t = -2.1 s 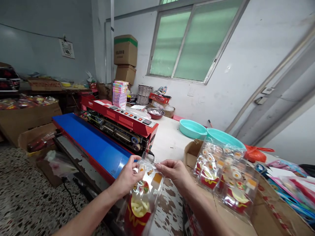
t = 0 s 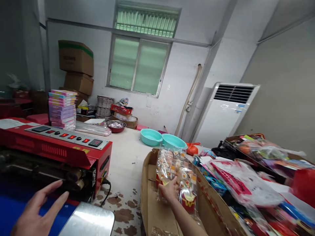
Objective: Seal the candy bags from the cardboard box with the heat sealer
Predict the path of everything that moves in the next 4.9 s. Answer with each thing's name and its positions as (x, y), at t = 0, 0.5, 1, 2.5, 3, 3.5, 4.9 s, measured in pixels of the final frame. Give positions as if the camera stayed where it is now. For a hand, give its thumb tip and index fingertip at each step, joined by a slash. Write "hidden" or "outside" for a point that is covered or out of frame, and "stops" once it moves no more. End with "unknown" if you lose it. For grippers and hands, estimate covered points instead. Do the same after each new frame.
clear candy bag with red fries carton: (165, 174) (133, 175) outside hidden hidden outside hidden
clear candy bag with red fries carton: hidden (161, 170) (161, 170) (161, 170) (164, 165) (136, 169) hidden
right hand: (160, 183)/(177, 177) (132, 202)/(148, 162) (107, 202)/(114, 202) (124, 162)/(127, 160) (156, 172)/(173, 170) (132, 181)/(150, 153) (76, 213)/(87, 209)

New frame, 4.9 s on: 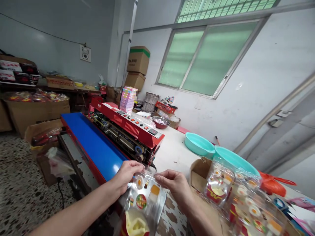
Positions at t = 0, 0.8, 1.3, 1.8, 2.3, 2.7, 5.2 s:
clear candy bag with red fries carton: (140, 211) (131, 177) (121, 160) (109, 140) (93, 115) (93, 115) hidden
clear candy bag with red fries carton: (256, 220) (256, 220) (256, 220) (260, 219) (210, 179) (177, 201) (93, 122)
clear candy bag with red fries carton: (218, 184) (218, 184) (218, 184) (218, 184) (218, 184) (218, 184) (185, 176)
left hand: (146, 167)/(144, 169) (138, 158)/(135, 157) unknown
right hand: (155, 176)/(156, 178) (148, 158)/(152, 161) (212, 178)/(222, 177) (237, 217)/outside (191, 192)/(218, 171) (177, 172)/(176, 169) (184, 196)/(209, 173)

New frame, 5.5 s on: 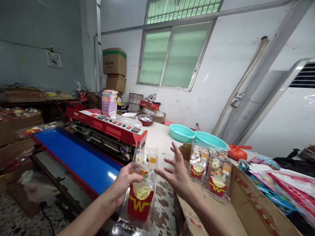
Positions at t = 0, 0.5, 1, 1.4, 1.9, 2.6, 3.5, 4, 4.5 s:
clear candy bag with red fries carton: (142, 187) (122, 206) (117, 204) (115, 211) (113, 217) (120, 209) (116, 185) (90, 166) hidden
clear candy bag with red fries carton: (219, 178) (219, 178) (219, 178) (219, 178) (219, 178) (219, 178) (219, 178) (219, 178) (215, 205)
left hand: (144, 178)/(144, 165) (132, 187)/(133, 181) (125, 168)/(128, 165) (124, 167)/(127, 162) (121, 168)/(120, 169) (128, 163)/(126, 164) (126, 158)/(120, 158) (100, 143)/(91, 142) (118, 160)/(114, 154)
right hand: (155, 168)/(171, 143) (140, 165)/(144, 167) (136, 164)/(141, 167) (133, 166)/(137, 169) (133, 174)/(140, 179) (136, 167)/(142, 167) (134, 158)/(136, 158) (178, 153)/(182, 154) (205, 202)/(226, 200)

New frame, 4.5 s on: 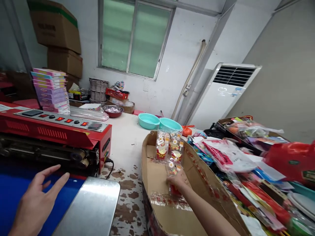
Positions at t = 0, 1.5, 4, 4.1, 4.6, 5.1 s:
clear candy bag with red fries carton: (174, 178) outside hidden hidden hidden hidden
clear candy bag with red fries carton: (162, 147) (162, 147) (128, 155) (113, 170) outside outside
left hand: (66, 174)/(59, 168) (88, 169)/(89, 172) (124, 166)/(114, 146) (121, 168)/(115, 148) (88, 211)/(99, 181) (85, 200)/(96, 181)
right hand: (168, 179)/(181, 171) (95, 176)/(100, 176) (130, 171)/(146, 140) (120, 180)/(140, 144) (112, 172)/(117, 165) (121, 176)/(128, 173)

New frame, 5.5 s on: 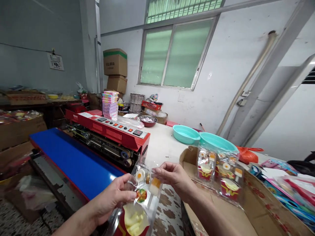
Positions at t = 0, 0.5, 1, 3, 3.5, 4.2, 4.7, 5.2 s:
clear candy bag with red fries carton: (138, 206) (127, 210) (116, 217) hidden hidden (30, 136) hidden hidden
clear candy bag with red fries carton: (206, 165) (206, 165) (206, 165) (206, 165) (208, 161) (157, 191) (133, 222) (126, 223)
left hand: (139, 196)/(142, 184) (135, 174)/(133, 165) (133, 167)/(130, 167) unknown
right hand: (157, 168)/(160, 173) (144, 171)/(149, 174) (137, 173)/(143, 172) (187, 157)/(194, 154) (200, 165)/(221, 166) (166, 171)/(186, 145) (148, 176)/(151, 180) (142, 177)/(145, 179)

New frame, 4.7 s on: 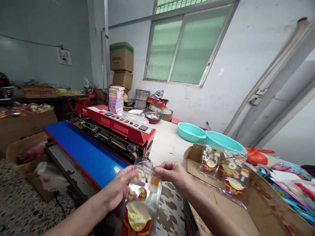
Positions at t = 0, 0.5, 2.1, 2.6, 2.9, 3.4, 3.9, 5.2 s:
clear candy bag with red fries carton: (141, 206) (134, 206) hidden hidden (74, 129) (74, 129) hidden hidden
clear candy bag with red fries carton: (236, 180) (236, 180) (236, 180) (235, 171) (213, 177) (149, 194) (136, 206) hidden
left hand: (141, 173)/(144, 168) (138, 168)/(137, 161) unknown
right hand: (155, 168)/(156, 172) (148, 169)/(150, 171) (194, 152)/(200, 151) (223, 174)/(252, 180) unknown

